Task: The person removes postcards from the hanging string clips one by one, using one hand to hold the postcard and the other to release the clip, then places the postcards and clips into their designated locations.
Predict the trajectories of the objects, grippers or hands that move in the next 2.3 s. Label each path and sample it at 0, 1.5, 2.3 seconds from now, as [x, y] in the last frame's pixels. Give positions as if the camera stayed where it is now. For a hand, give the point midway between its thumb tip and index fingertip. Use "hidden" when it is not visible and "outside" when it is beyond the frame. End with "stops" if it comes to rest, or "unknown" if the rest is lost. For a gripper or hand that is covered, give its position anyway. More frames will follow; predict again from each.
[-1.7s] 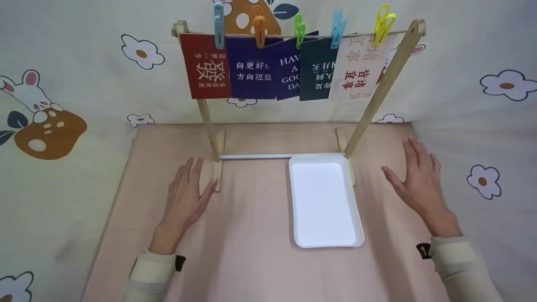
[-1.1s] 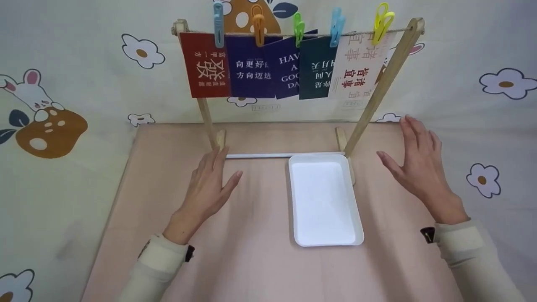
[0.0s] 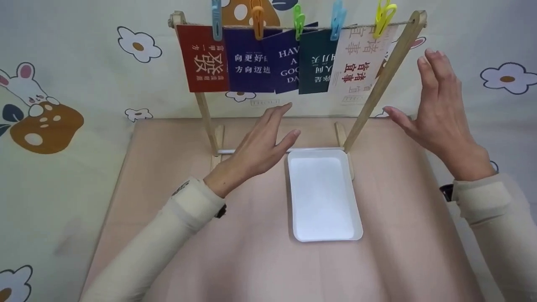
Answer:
left hand: [291, 120] [330, 78] [337, 80]
right hand: [399, 89] [378, 21] [377, 22]

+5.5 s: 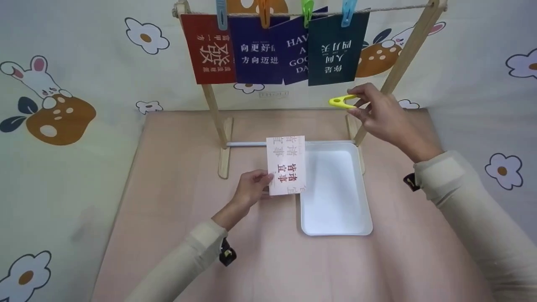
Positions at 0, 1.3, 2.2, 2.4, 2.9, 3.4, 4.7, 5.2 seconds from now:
pale pink postcard with red characters: [286, 165] [268, 194] stops
yellow clothespin: [344, 102] [322, 158] [324, 163] stops
left hand: [270, 178] [253, 204] [252, 204] [250, 204] [250, 204] [248, 199] [281, 143] [292, 118]
right hand: [345, 105] [323, 159] [326, 166] [326, 165] [327, 162] [325, 158] [330, 105] [342, 67]

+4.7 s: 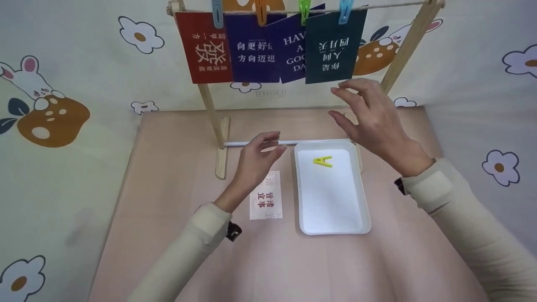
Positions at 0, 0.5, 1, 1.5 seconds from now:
left hand: [279, 143] [290, 117] [299, 92] [302, 82]
right hand: [328, 104] [341, 65] [344, 17] outside

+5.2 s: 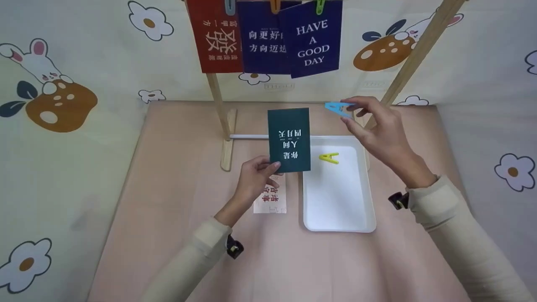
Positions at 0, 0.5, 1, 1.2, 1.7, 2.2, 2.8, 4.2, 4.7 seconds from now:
dark green postcard: [289, 140] [278, 166] [275, 180] [276, 186] [270, 188] stops
bright blue clothespin: [340, 109] [337, 133] [330, 154] [330, 164] [330, 171] stops
left hand: [277, 165] [266, 187] [262, 200] [263, 205] [258, 206] [253, 204] [252, 203] [263, 153] [266, 133]
right hand: [342, 112] [341, 136] [333, 157] [331, 165] [331, 173] [334, 172] [333, 171] [332, 129] [331, 104]

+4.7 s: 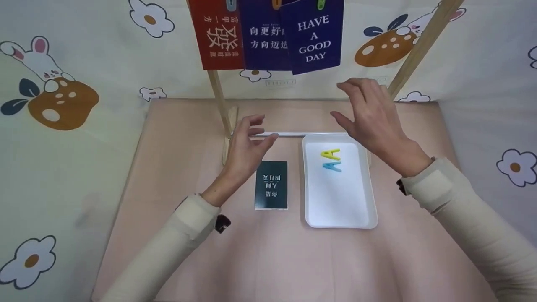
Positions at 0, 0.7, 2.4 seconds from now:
left hand: [267, 130] [281, 105] [297, 67]
right hand: [333, 100] [331, 48] outside

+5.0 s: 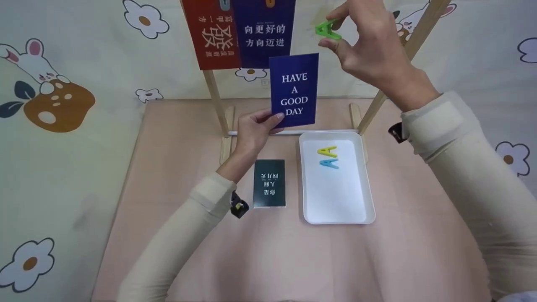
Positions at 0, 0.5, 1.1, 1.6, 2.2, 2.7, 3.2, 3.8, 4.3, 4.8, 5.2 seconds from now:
navy HAVE A GOOD DAY postcard: [294, 90] [288, 117] [279, 140] [274, 167] [267, 179] stops
green clothespin: [327, 31] [324, 69] [316, 101] [319, 133] [325, 166] [328, 174] stops
left hand: [279, 114] [274, 139] [266, 160] [262, 183] [255, 196] [253, 194] [253, 193] [253, 192] [250, 191] [242, 165] [244, 155]
right hand: [322, 24] [320, 70] [314, 103] [318, 135] [323, 169] [328, 177] [329, 175] [329, 175] [328, 174] [329, 153] [328, 138]

